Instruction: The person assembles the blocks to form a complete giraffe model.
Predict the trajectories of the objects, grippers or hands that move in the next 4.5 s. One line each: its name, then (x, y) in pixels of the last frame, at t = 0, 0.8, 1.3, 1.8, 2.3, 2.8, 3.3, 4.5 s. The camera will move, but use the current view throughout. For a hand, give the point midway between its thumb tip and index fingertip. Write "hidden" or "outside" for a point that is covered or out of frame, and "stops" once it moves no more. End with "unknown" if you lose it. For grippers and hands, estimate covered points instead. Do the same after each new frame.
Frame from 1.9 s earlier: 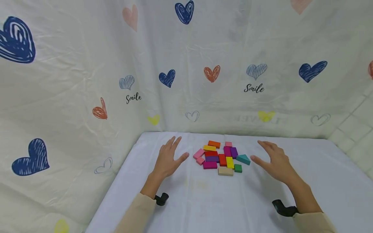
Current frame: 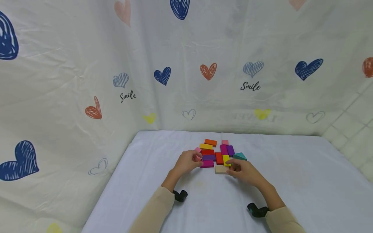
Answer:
natural wood rectangular block: (222, 170) (221, 170) (221, 170) (222, 176) (219, 182) (213, 184) (209, 184) (206, 181)
magenta rectangular block: (207, 164) (207, 165) (207, 165) (204, 169) (203, 171) (205, 173) stops
left hand: (208, 161) (207, 166) (207, 167) (204, 170) (203, 171) (204, 173) stops
right hand: (231, 169) (233, 173) (232, 174) (232, 178) (230, 183) (223, 186) (221, 186) (219, 184)

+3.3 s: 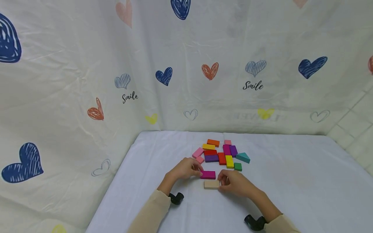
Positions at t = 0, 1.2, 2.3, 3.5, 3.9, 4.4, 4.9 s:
right hand: (223, 187) (222, 185) (220, 182) (221, 180) (235, 165) (236, 166) (238, 167)

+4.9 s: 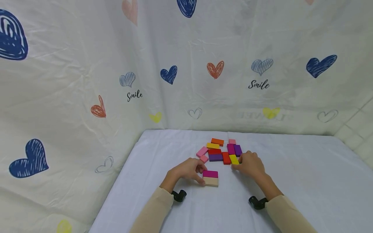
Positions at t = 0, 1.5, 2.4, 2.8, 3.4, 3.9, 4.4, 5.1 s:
yellow rectangular block: (234, 160) (229, 179) (226, 183) stops
right hand: (242, 167) (238, 182) (236, 186) (236, 186) (236, 186) (240, 171) (242, 156) (231, 159)

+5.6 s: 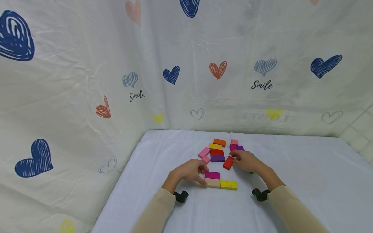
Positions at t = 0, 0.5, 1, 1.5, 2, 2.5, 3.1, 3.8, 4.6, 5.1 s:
red rectangular block: (228, 162) (229, 166) (231, 168) (234, 174) (233, 176) (232, 176) (229, 176) stops
right hand: (236, 160) (237, 166) (241, 171) (245, 177) (244, 178) (241, 178) (239, 178) stops

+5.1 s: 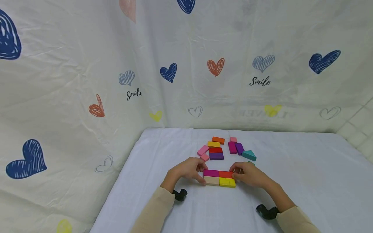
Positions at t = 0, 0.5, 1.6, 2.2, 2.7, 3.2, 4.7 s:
light pink rectangular block: (203, 150) (203, 150) (203, 150) (203, 150) (203, 150) (203, 150) (194, 167)
left hand: (211, 178) (212, 177) (211, 178) (208, 167) (203, 150) (207, 147) (199, 168)

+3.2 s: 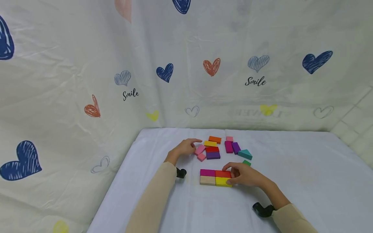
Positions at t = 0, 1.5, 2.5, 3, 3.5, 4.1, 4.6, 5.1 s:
light pink rectangular block: (200, 150) (191, 166) (193, 189) (197, 192) (198, 192) (201, 193) stops
left hand: (203, 147) (196, 167) (198, 191) (202, 194) (200, 191) (203, 193) (204, 193) (207, 194)

